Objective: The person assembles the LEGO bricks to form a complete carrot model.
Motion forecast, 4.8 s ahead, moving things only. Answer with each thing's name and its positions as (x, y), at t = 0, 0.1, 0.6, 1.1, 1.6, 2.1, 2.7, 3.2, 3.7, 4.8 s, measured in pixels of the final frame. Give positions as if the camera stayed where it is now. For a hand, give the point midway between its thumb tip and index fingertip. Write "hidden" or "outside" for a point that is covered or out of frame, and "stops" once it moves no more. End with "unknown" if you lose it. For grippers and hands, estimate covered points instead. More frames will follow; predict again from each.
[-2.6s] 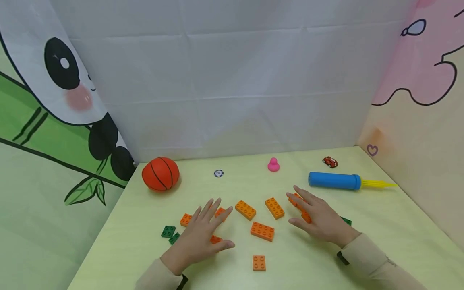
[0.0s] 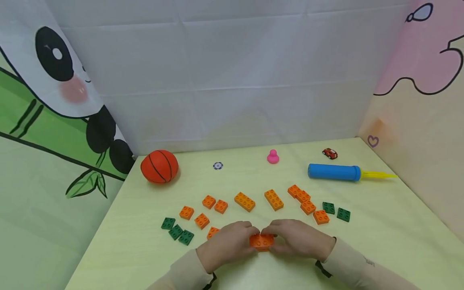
long orange brick: (262, 241) (262, 241) (262, 240) (262, 232) (263, 229) stops
long yellow-orange brick: (273, 200) (273, 200) (273, 200) (273, 200) (273, 200) (273, 198) (279, 215) (277, 224) (275, 224) (273, 224)
left hand: (251, 243) (252, 243) (251, 245) (252, 233) (254, 228) (254, 228) (254, 225) stops
right hand: (258, 241) (259, 241) (260, 243) (260, 234) (262, 201) (265, 197) (266, 215) (262, 226) (260, 227) (258, 227)

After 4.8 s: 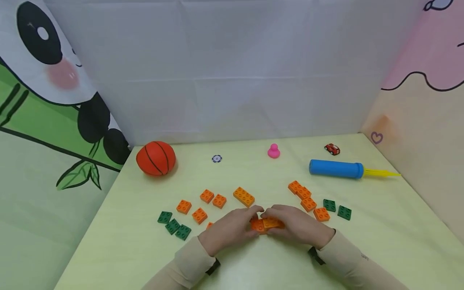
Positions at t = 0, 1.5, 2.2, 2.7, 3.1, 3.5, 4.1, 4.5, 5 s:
long orange brick: (260, 226) (260, 228) (260, 229) (259, 234) (260, 235) (262, 235) stops
long yellow-orange brick: (244, 197) (247, 200) (242, 205) (245, 222) (248, 226) (250, 226) stops
left hand: (255, 222) (243, 199) (237, 205) (242, 222) (246, 226) (250, 223) stops
right hand: (257, 225) (260, 223) (259, 224) (257, 225) (257, 225) (257, 225) (257, 225) (280, 215) (310, 221)

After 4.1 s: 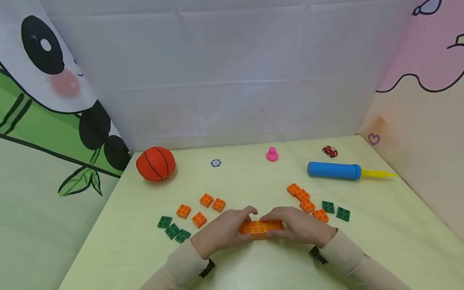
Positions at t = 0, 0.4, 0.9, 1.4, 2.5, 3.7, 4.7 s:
small orange square brick: (320, 216) (321, 218) (322, 220) (317, 219) (279, 222) stops
small orange square brick: (307, 206) (307, 206) (307, 206) (307, 206) (307, 206) (305, 204) (299, 198)
right hand: (256, 227) (279, 217) (309, 222) (302, 219) (268, 224) (295, 204) (286, 196)

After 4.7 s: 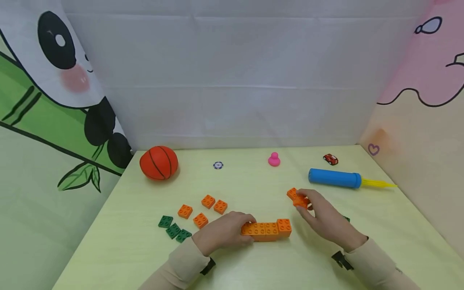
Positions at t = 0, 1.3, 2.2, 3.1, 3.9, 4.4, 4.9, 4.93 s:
small orange square brick: (302, 202) (274, 227) (272, 226) (271, 221) stops
small orange square brick: hidden hidden hidden (211, 243) (256, 221) stops
left hand: (248, 232) (248, 234) (248, 233) (210, 246) (254, 220) (255, 220) (244, 220) (239, 220)
right hand: (289, 200) (263, 229) (263, 228) (261, 224) stops

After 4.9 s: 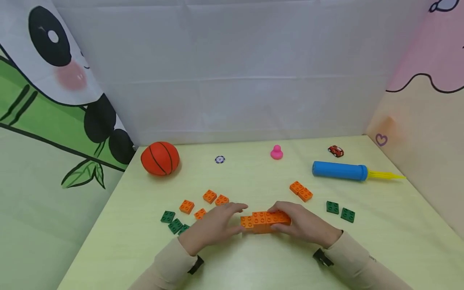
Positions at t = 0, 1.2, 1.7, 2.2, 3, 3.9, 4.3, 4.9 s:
small orange square brick: (200, 214) (230, 214) (247, 218) stops
small orange square brick: (305, 194) (305, 194) (305, 194) (305, 194) (305, 193) (283, 209) (280, 213) (279, 212)
left hand: (240, 216) (228, 212) (244, 216) (246, 217) stops
right hand: (262, 220) (262, 220) (262, 220) (262, 219) (292, 189) (272, 207) (268, 211) (268, 213)

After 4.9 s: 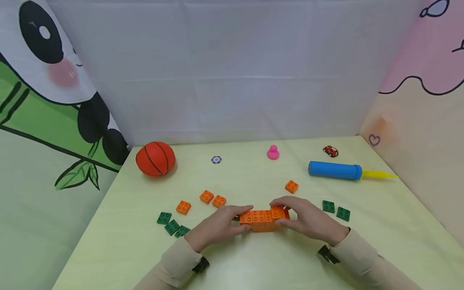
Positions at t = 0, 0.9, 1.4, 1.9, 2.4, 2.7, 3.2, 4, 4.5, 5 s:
small orange square brick: (291, 187) (295, 190) (281, 189) (265, 211) stops
small orange square brick: (219, 201) (219, 201) (219, 201) (219, 201) (219, 201) (219, 201) (219, 201) (248, 209) (253, 210) (252, 210)
left hand: (247, 216) (247, 217) (248, 217) (247, 217) (247, 217) (248, 216) (225, 201) (245, 205) (249, 208) (249, 207)
right hand: (266, 213) (282, 192) (268, 188) (253, 210) (254, 212) (255, 214) (262, 212) stops

